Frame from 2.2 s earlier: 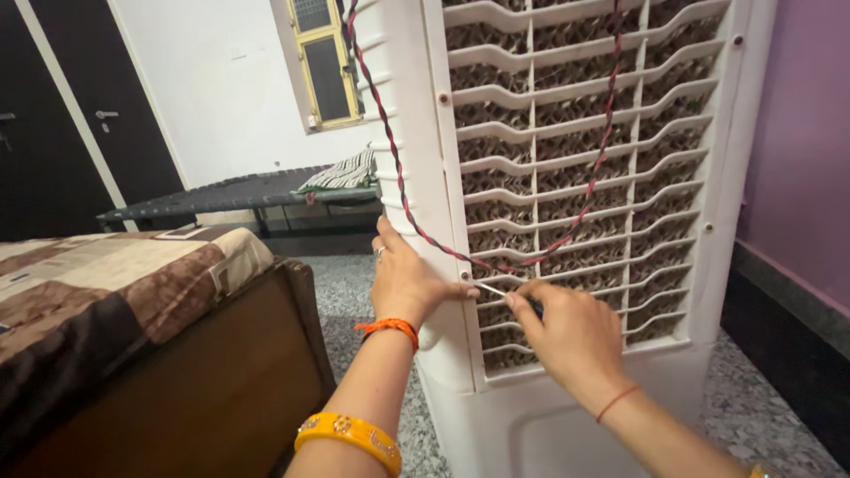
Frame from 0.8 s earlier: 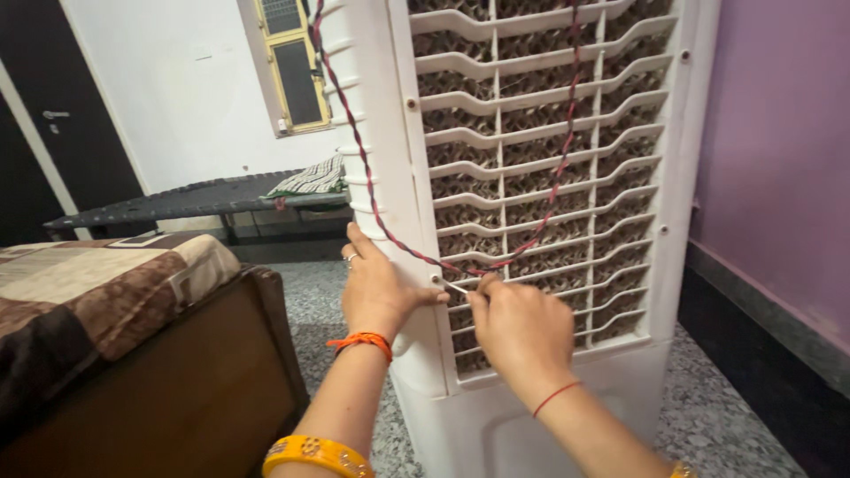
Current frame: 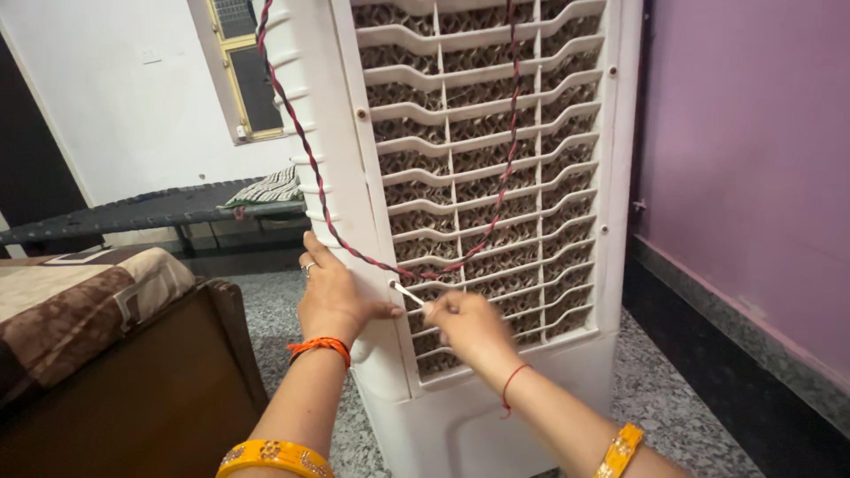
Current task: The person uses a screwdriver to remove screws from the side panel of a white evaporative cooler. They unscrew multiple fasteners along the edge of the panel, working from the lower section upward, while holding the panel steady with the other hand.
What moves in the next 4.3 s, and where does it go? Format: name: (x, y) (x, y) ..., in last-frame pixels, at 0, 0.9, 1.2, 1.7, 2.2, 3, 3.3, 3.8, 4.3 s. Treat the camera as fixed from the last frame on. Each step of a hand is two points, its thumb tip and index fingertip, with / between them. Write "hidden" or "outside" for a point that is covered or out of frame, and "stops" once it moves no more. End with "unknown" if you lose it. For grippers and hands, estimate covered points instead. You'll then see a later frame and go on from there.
black-handled screwdriver: (428, 307) (428, 301) (427, 304) (440, 294) (421, 310) (417, 319) (443, 274) (425, 269) (423, 270)
left hand: (400, 316)/(299, 233) (399, 314)/(297, 236) (398, 312)/(298, 236) (404, 312)/(300, 236) (403, 309)/(301, 235) (404, 312)/(301, 237) (407, 299)/(306, 239) (407, 299)/(313, 250) (407, 302)/(307, 243)
right hand: (424, 304)/(429, 320) (427, 303)/(441, 320) (430, 303)/(436, 323) (437, 295)/(452, 298) (421, 306)/(422, 327) (424, 314)/(417, 336) (450, 283)/(457, 277) (438, 274)/(446, 269) (437, 274)/(447, 271)

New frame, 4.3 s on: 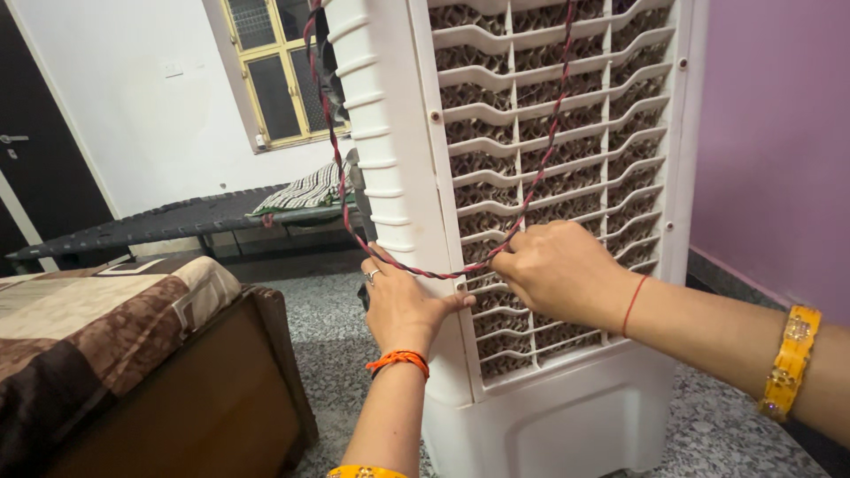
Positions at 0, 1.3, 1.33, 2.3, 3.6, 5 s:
black-handled screwdriver: (494, 274) (491, 274) (491, 274) (489, 298) (472, 291) (491, 309)
left hand: (474, 307)/(369, 249) (471, 317)/(367, 245) (471, 315)/(370, 247) (466, 313)/(372, 252) (471, 260)/(351, 217) (464, 292)/(476, 297)
right hand: (509, 278)/(519, 274) (497, 277)/(510, 268) (496, 277)/(510, 267) (487, 295)/(500, 313) (461, 286)/(471, 285) (493, 327)/(496, 310)

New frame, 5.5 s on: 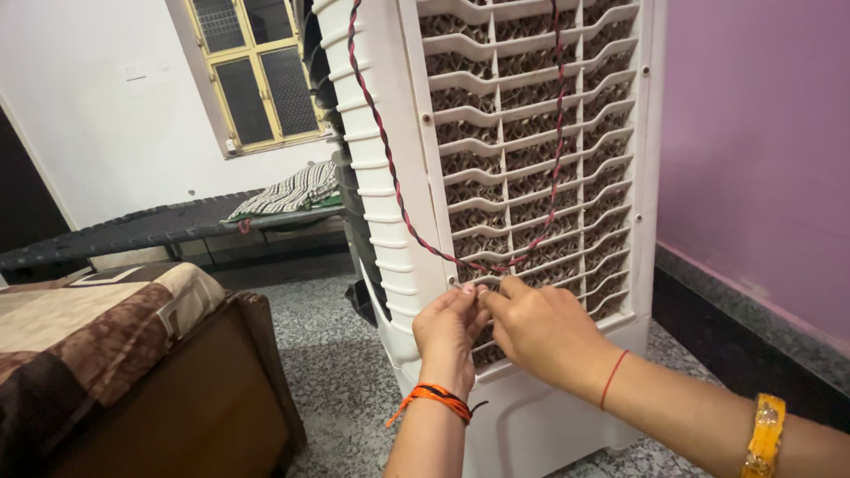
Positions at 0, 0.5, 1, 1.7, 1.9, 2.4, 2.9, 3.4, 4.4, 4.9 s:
black-handled screwdriver: (478, 296) (487, 306) (487, 294) (485, 297) (489, 298) (484, 295) (481, 294) (489, 312) (478, 297) (476, 287)
left hand: (468, 284)/(475, 289) (468, 285)/(475, 283) (469, 283)/(479, 287) (467, 278)/(478, 284) (458, 285)/(463, 291) (467, 293)/(364, 245) stops
right hand: (500, 324)/(488, 299) (490, 322)/(486, 291) (491, 295)/(497, 302) (488, 297)/(486, 292) (494, 305)/(491, 294) (486, 298)/(484, 313) (488, 298)/(488, 297) (487, 298)/(478, 296) (488, 303)/(468, 295) (498, 311)/(483, 286)

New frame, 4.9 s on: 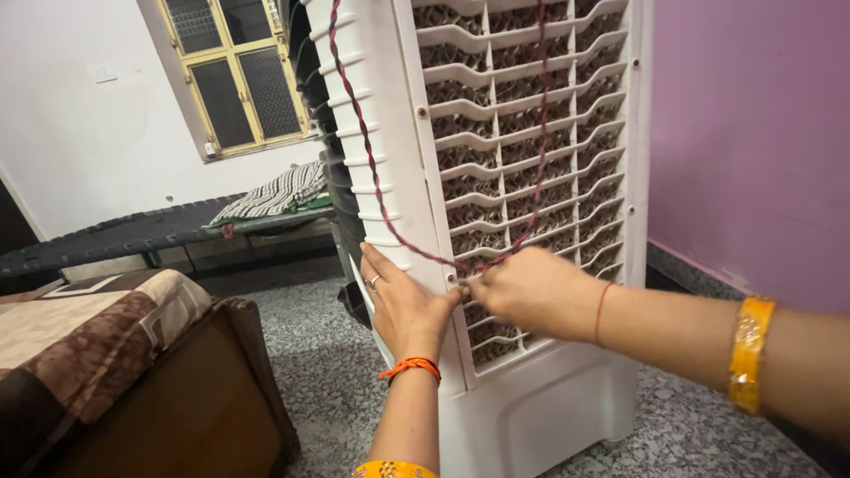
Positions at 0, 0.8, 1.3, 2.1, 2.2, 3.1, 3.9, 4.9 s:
black-handled screwdriver: (474, 285) (497, 275) (491, 275) (481, 266) (481, 267) (449, 268) hidden (441, 318)
left hand: (463, 292)/(357, 245) (464, 295)/(359, 242) (467, 295)/(358, 249) (468, 300)/(358, 250) (468, 303)/(358, 250) (449, 306)/(374, 255) (445, 289)/(373, 258) (399, 301)/(367, 250)
right hand: (497, 308)/(481, 284) (507, 287)/(509, 278) (499, 275)/(506, 273) (490, 267)/(503, 261) (490, 266)/(497, 260) (478, 256)/(473, 255) (435, 291)/(429, 284) (440, 326)/(429, 313)

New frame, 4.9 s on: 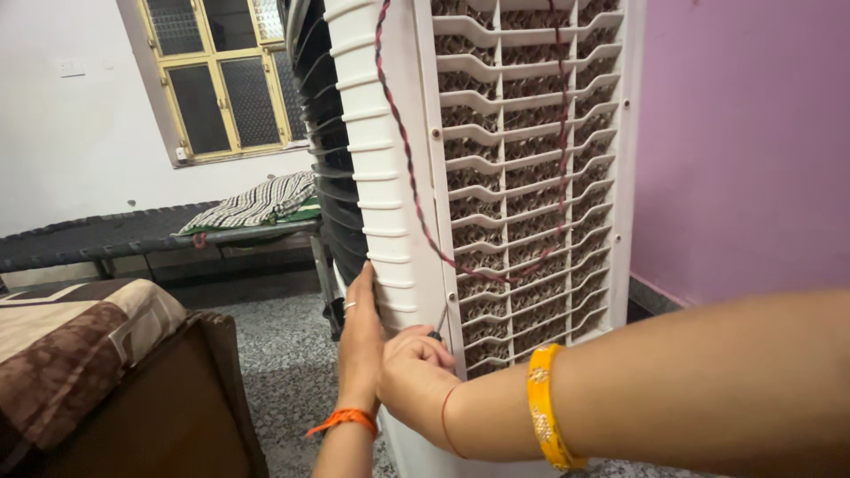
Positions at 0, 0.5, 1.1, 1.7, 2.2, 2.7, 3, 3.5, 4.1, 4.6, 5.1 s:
black-handled screwdriver: (437, 332) (430, 314) (421, 314) (421, 317) (426, 311) (421, 303) (424, 314) (423, 304) (424, 299) (420, 303) (436, 355)
left hand: (394, 314)/(365, 261) (394, 294)/(409, 320) (419, 327)/(411, 330) (433, 312)/(413, 327) (426, 312)/(405, 321) (419, 312)/(405, 316) (423, 321)/(406, 326) (422, 307)/(406, 314) (426, 303)/(405, 305) (435, 302)/(401, 313) (433, 313)/(433, 319)
right hand: (436, 339)/(425, 326) (399, 357)/(399, 344) (476, 310)/(471, 292) (478, 304)/(470, 298) (475, 300)/(476, 298) (481, 303)/(475, 299) (476, 303)/(476, 302) (466, 300)/(467, 296) (468, 303)/(471, 298) (467, 304)/(475, 297) (435, 368)/(428, 371)

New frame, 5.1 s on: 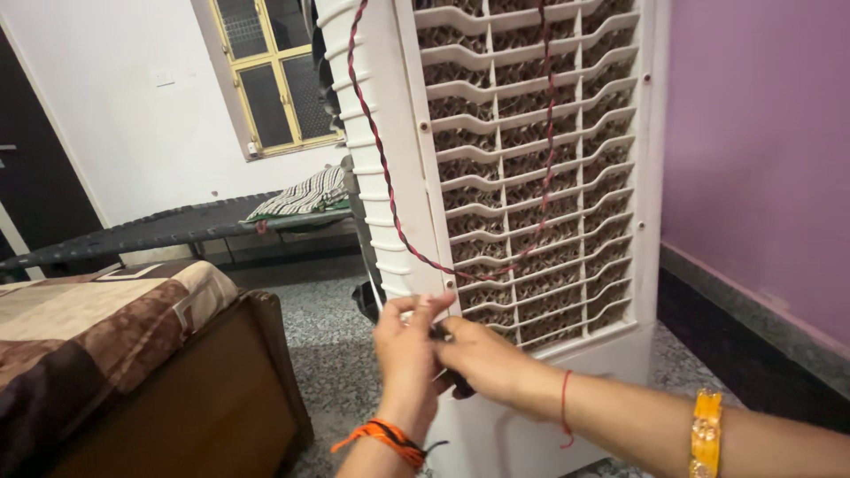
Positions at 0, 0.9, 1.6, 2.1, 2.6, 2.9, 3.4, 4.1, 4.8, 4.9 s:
black-handled screwdriver: (440, 337) (495, 287) (491, 278) (492, 281) (492, 281) (493, 280) (489, 284) (485, 279) (495, 295) (494, 296)
left hand: (437, 297)/(439, 304) (458, 263)/(376, 235) stops
right hand: (437, 349)/(433, 352) (503, 299)/(503, 289) (512, 288)/(503, 278) (511, 288)/(504, 280) (511, 291)/(506, 283) (512, 291)/(511, 287) (493, 290)/(500, 283) (489, 283)/(499, 272) (495, 295)/(502, 298) (492, 295)/(500, 299)

